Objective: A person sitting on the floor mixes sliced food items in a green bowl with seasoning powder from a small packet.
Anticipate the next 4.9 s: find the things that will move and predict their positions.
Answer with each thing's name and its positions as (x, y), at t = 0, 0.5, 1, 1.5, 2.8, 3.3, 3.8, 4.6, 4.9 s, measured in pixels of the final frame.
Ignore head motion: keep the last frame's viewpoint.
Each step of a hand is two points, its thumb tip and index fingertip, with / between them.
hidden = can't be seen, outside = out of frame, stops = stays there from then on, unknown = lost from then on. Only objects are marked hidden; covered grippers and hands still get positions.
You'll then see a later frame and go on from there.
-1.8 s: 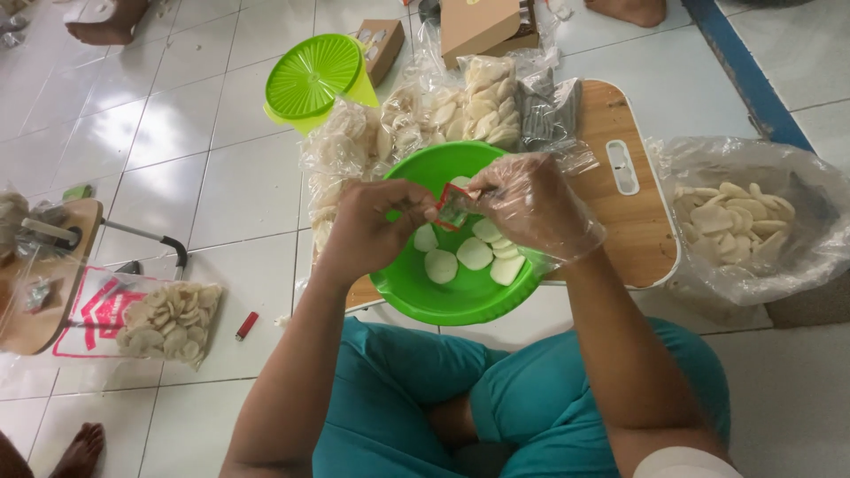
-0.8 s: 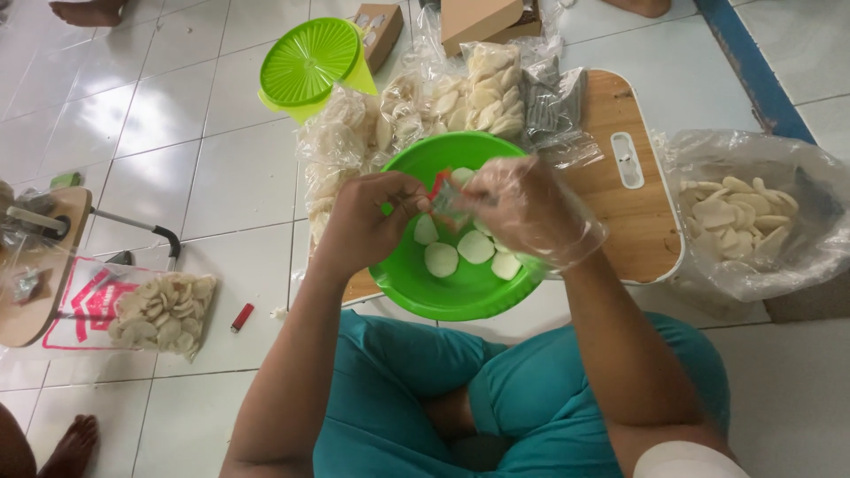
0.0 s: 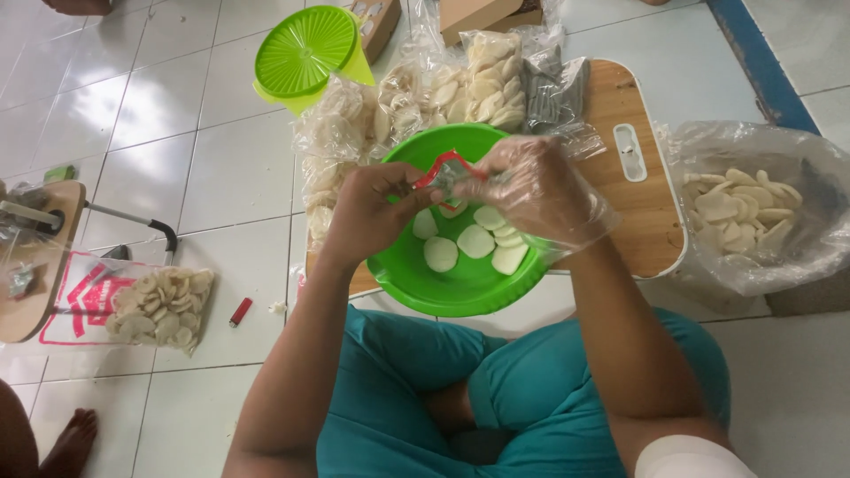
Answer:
small red seasoning packet: (449, 181) (465, 191) (415, 220) (382, 210) (417, 200) (398, 171) (472, 152) (448, 189) (398, 213)
left hand: (444, 194)/(434, 190) (460, 198)/(457, 196) (419, 232)/(400, 234) (373, 222)/(365, 231) (398, 209)/(401, 205) (368, 187)/(370, 184) (452, 159)/(452, 158) (429, 210)/(435, 205) (373, 220)/(377, 223)
right hand: (448, 181)/(480, 195) (479, 186)/(513, 204) (423, 228)/(443, 233) (388, 204)/(394, 198) (426, 211)/(445, 198) (418, 149)/(424, 162) (519, 127)/(537, 148) (476, 189)/(496, 172) (429, 218)/(437, 210)

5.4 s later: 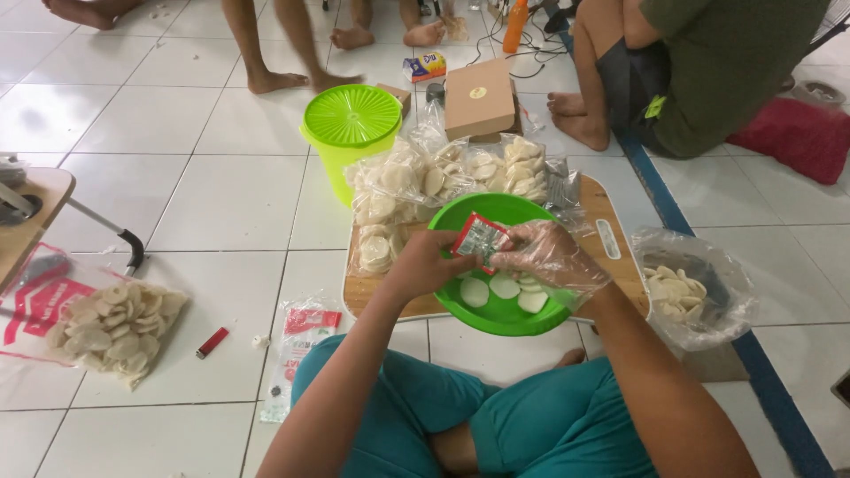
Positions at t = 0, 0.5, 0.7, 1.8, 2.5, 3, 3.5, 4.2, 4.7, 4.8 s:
small red seasoning packet: (481, 242) (496, 261) (492, 255) (496, 260) (514, 262) (518, 264) (520, 254) (623, 216) (597, 263) (597, 263)
left hand: (477, 264)/(475, 256) (496, 278)/(495, 268) (491, 271)/(492, 262) (491, 269)/(487, 261) (500, 275)/(500, 265) (504, 272)/(502, 263) (506, 264)/(505, 258) (459, 266)/(451, 274) (416, 364)/(421, 353) (419, 367)/(415, 331)
right hand: (490, 256)/(500, 251) (504, 267)/(507, 264) (503, 263)/(507, 256) (513, 269)/(516, 262) (529, 263)/(530, 263) (536, 263)/(538, 265) (529, 261)/(535, 263) (633, 228)/(637, 225) (608, 257)/(611, 256) (621, 250)/(617, 262)

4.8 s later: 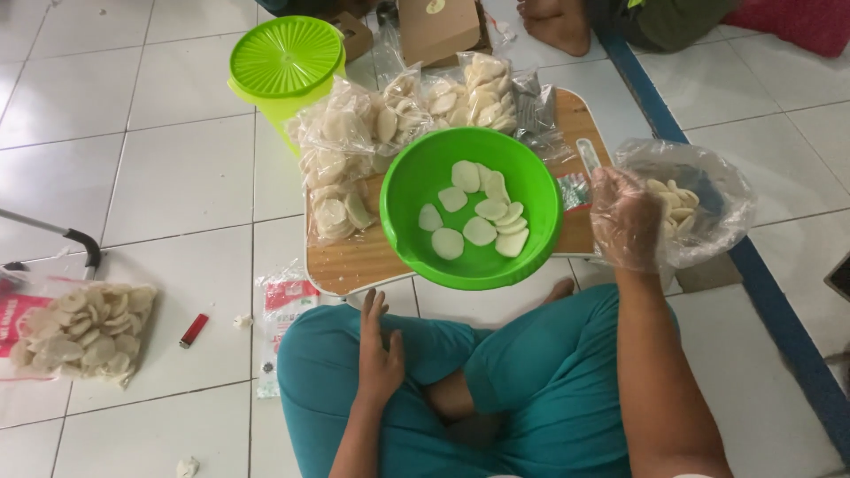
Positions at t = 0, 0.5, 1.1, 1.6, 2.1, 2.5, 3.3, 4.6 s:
green plastic bowl: (470, 207) (501, 224) (488, 302) (459, 268) (460, 271) (464, 264) (470, 247) (463, 255)
loose white food slices: (475, 211) (504, 227) (461, 308) (453, 264) (462, 272) (465, 256) (486, 221) (471, 248)
left hand: (394, 330)/(383, 294) (422, 304)/(391, 271) (389, 302)/(394, 266) (356, 269)/(358, 246) (371, 254)/(377, 233) (375, 266)/(372, 243) (384, 264)/(383, 239) (379, 294)/(382, 260)
right hand: (597, 172)/(595, 185) (577, 226)/(583, 225) (575, 262)/(569, 261) (573, 233)/(563, 246) (576, 240)/(571, 244) (570, 260)/(566, 242) (584, 251)/(578, 239) (573, 266)/(571, 248)

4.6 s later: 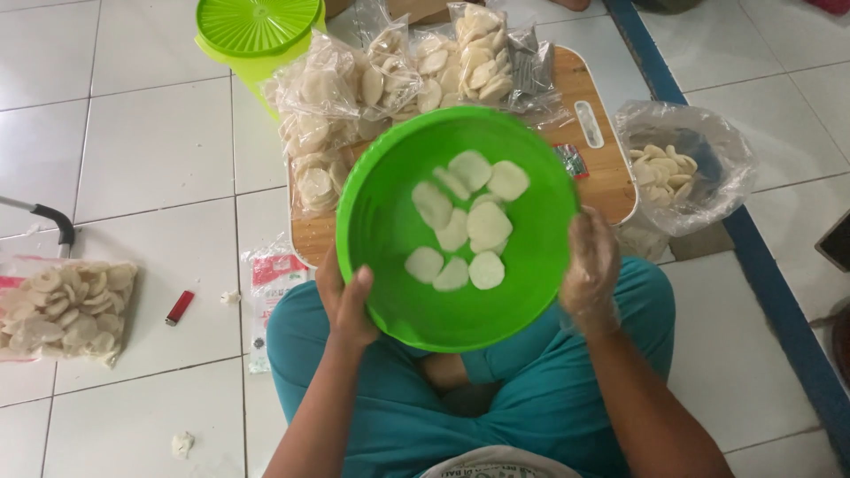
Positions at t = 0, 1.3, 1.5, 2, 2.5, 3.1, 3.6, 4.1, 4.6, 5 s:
green plastic bowl: (458, 228) (453, 333) (451, 332) (447, 328) (446, 328) (445, 327) stops
loose white food slices: (466, 220) (438, 336) (436, 339) (425, 335) (434, 338) (482, 338) (444, 338) (454, 342) (430, 332) (446, 339)
left hand: (370, 272)/(372, 235) (400, 345)/(401, 306) (397, 340)/(397, 304) (394, 336)/(394, 301) (393, 334)/(395, 300) (391, 332)/(392, 299) (391, 323)/(393, 293) stops
right hand: (571, 238)/(570, 220) (440, 375)/(436, 297) (444, 369)/(432, 312) (422, 333)/(425, 308) (430, 330)/(429, 307) (416, 348)/(405, 321) (441, 371)/(434, 310) (441, 307)/(460, 312) (422, 351)/(429, 312) (426, 314)/(439, 310)

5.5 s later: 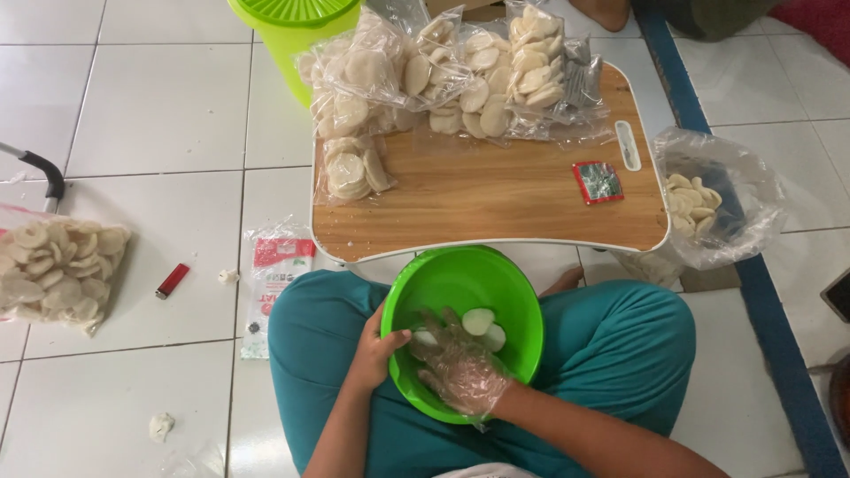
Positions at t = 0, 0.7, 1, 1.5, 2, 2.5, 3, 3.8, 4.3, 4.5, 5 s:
loose white food slices: (470, 332) (458, 342) (468, 355) (450, 346) (468, 337) (445, 336) (456, 336) (461, 336) (450, 330) stops
right hand: (421, 371)/(405, 337) (454, 378)/(447, 314) (457, 342)/(457, 312) (440, 356)/(445, 312) (455, 318)/(477, 293) (442, 380)/(432, 322) (455, 312)/(474, 301) (467, 340)/(453, 303) (466, 336)/(457, 313) (467, 325)/(467, 309) (460, 321)/(477, 324)

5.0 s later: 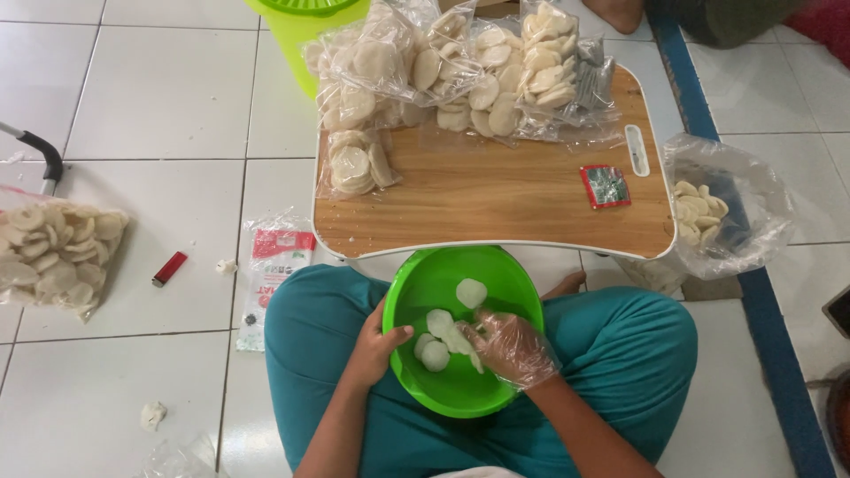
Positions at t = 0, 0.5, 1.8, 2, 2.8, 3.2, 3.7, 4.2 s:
loose white food slices: (449, 333) (452, 336) (447, 337) (447, 338) (449, 337) (449, 338) (443, 323) (434, 313)
right hand: (461, 323)/(478, 326) (472, 331)/(467, 324) (461, 358)/(433, 313) (465, 326)/(448, 307) (460, 278)/(461, 271) (521, 389)/(496, 372) (467, 266)/(488, 283) (459, 383)/(473, 376)

